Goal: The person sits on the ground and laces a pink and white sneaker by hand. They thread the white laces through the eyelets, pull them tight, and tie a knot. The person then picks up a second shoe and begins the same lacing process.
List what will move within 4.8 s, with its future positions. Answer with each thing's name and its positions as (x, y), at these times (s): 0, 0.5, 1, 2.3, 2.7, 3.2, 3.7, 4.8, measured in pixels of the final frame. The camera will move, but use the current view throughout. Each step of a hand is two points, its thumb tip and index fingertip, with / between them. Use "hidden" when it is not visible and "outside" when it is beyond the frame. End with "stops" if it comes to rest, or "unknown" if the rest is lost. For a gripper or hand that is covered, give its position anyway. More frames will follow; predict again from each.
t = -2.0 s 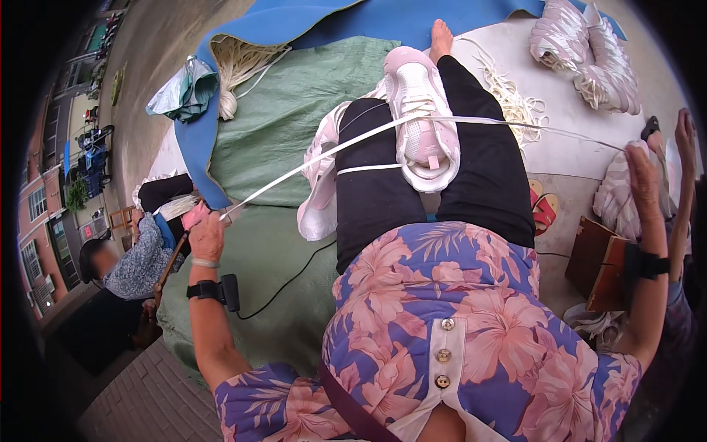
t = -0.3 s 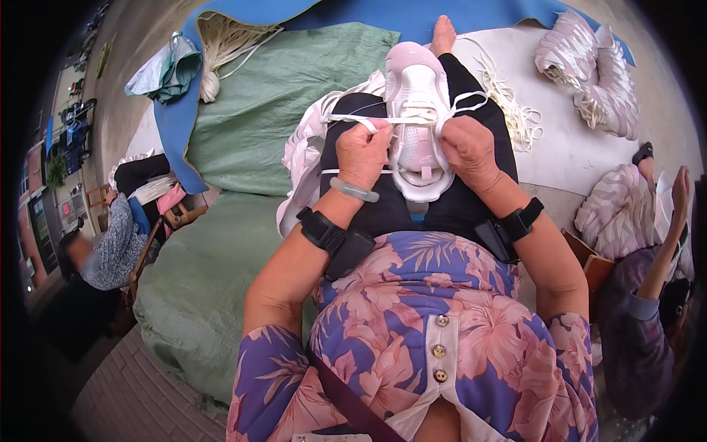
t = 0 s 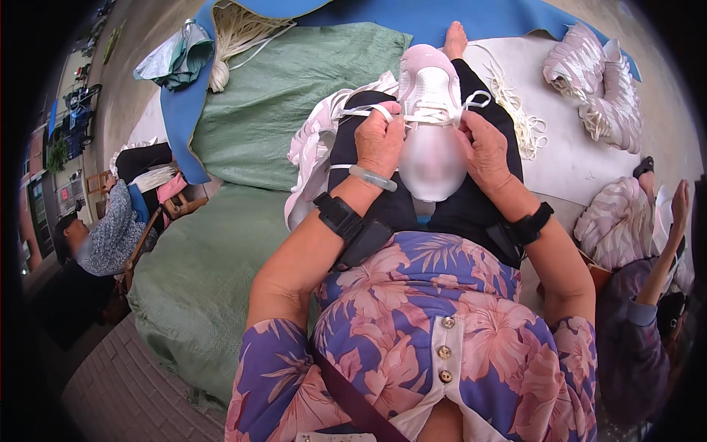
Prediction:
left hand: (402, 118)/(403, 111) (413, 117)/(415, 107) (429, 147)/(409, 125) (476, 157)/(477, 144) (455, 157)/(455, 153) (417, 141)/(413, 137) (425, 140)/(426, 135) (431, 134)/(431, 129)
right hand: (450, 136)/(458, 124) (461, 147)/(465, 124) (451, 147)/(452, 137) (503, 173)/(504, 166) (480, 160)/(483, 150) (452, 151)/(452, 140) (447, 140)/(447, 129) (448, 131)/(444, 123)

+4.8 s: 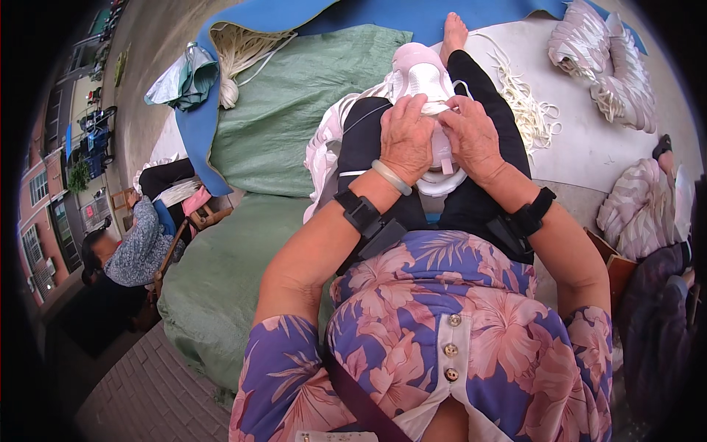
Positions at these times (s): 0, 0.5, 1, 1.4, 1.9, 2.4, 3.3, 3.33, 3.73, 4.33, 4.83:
left hand: (430, 132)/(430, 127) (435, 133)/(432, 127) (424, 133)/(423, 123) (429, 129)/(426, 121) (388, 112)/(386, 105) (409, 116)/(401, 102) (414, 119)/(419, 101) (412, 118)/(419, 100) (367, 85)/(369, 72) (399, 97)/(404, 98) (416, 133)/(403, 119)
right hand: (448, 126)/(443, 119) (450, 127)/(446, 122) (454, 125)/(445, 120) (448, 126)/(444, 123) (456, 125)/(451, 117) (439, 132)/(440, 122) (518, 139)/(524, 144) (518, 137)/(524, 142) (519, 140)/(527, 143) (647, 187)/(647, 184) (513, 157)/(518, 141)

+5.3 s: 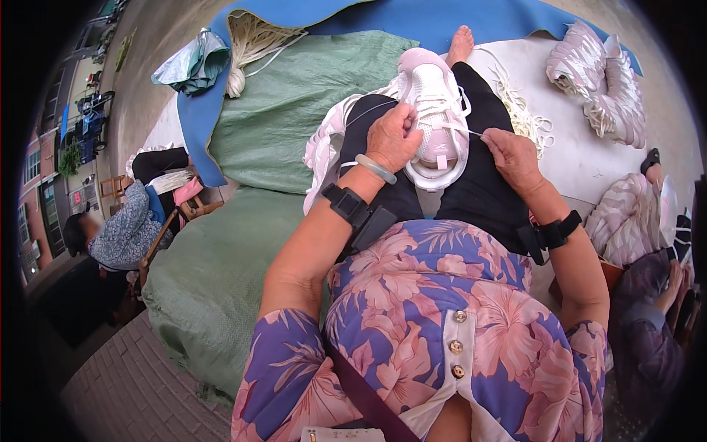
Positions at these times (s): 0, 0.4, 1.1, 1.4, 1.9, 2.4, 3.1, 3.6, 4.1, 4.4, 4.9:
white shoelace: (434, 117) (443, 115) (451, 116) (438, 117) (420, 122) (431, 118) stops
left hand: (420, 134)/(413, 119) (434, 121)/(435, 116) (446, 122)/(442, 122) (415, 134)/(414, 138) (269, 176)/(260, 172) (417, 147)/(409, 131) (420, 142)/(410, 133) (421, 138)/(408, 133) (418, 142)/(422, 117) (419, 144)/(420, 110) (413, 142)/(415, 106)
right hand: (484, 137)/(489, 141) (444, 148)/(460, 110) (457, 141)/(460, 119) (456, 147)/(465, 114) (454, 146)/(466, 107) (454, 117)/(457, 118) (456, 118)/(455, 113) (456, 122)/(453, 119) (448, 127)/(447, 119) (449, 113)/(450, 106) (453, 120)/(455, 114)

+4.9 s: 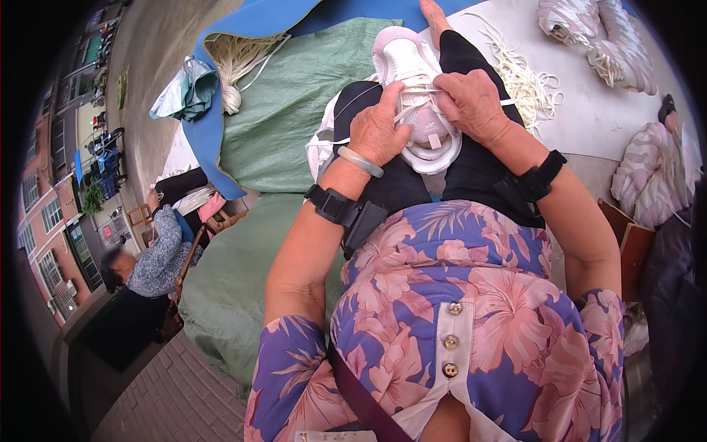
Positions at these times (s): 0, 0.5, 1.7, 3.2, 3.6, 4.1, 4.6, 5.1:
white shoelace: (416, 96) (417, 95) (419, 96) (415, 98) (420, 91) (431, 90) (423, 88) (423, 88)
left hand: (406, 126)/(399, 88) (407, 116)/(396, 109) (388, 138)/(377, 142) (410, 130)/(397, 117) (408, 126)/(401, 115) (420, 125)/(408, 117) (419, 121)/(418, 109) (409, 123)/(417, 108)

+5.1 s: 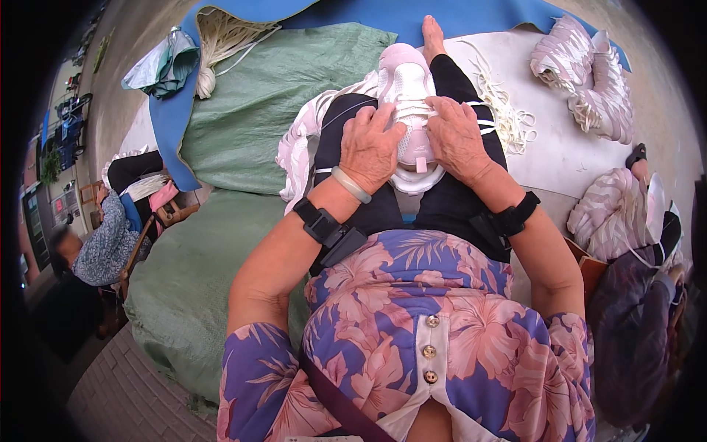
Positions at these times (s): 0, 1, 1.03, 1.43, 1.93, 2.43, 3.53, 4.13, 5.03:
left hand: (391, 141)/(404, 128) (397, 139)/(406, 131) (397, 138)/(406, 131) (395, 142)/(405, 135) (403, 138)/(404, 125) (405, 132)/(403, 124) (334, 138)/(332, 126) (345, 127)/(345, 127) (250, 181)/(246, 180)
right hand: (435, 133)/(436, 127) (431, 131)/(432, 125) (430, 130)/(431, 124) (426, 133)/(426, 126) (433, 134)/(430, 122) (426, 132)/(424, 124) (445, 98)/(443, 92) (426, 105)/(422, 98) (477, 136)/(476, 131)

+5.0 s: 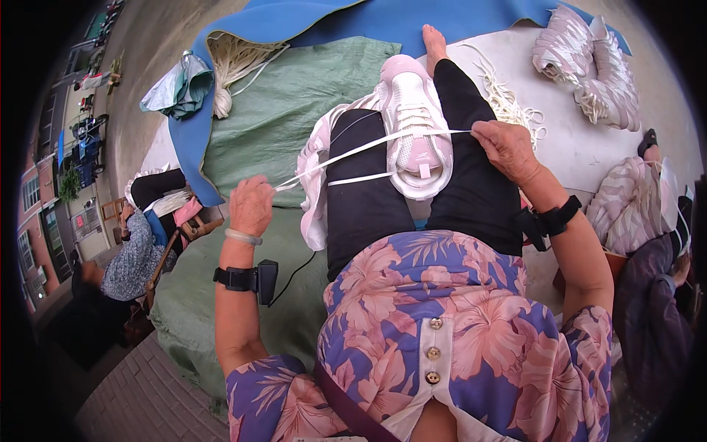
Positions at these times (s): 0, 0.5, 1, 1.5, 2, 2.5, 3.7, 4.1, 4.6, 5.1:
left hand: (270, 194)/(267, 193) (203, 188)/(201, 195) (371, 161)/(372, 176) (382, 126)/(381, 133) (386, 127)/(386, 134) (389, 133)/(389, 144) (401, 138)/(387, 133) (407, 152)/(394, 144) (404, 150)/(403, 136) (380, 133)/(374, 113)
right hand: (480, 137)/(479, 133) (593, 126)/(593, 120) (513, 165)/(509, 171) (451, 114)/(446, 136) (457, 110)/(453, 125) (443, 136)/(450, 137) (435, 145)/(436, 137) (416, 146)/(417, 142) (436, 152)/(432, 146) (519, 183)/(522, 184)

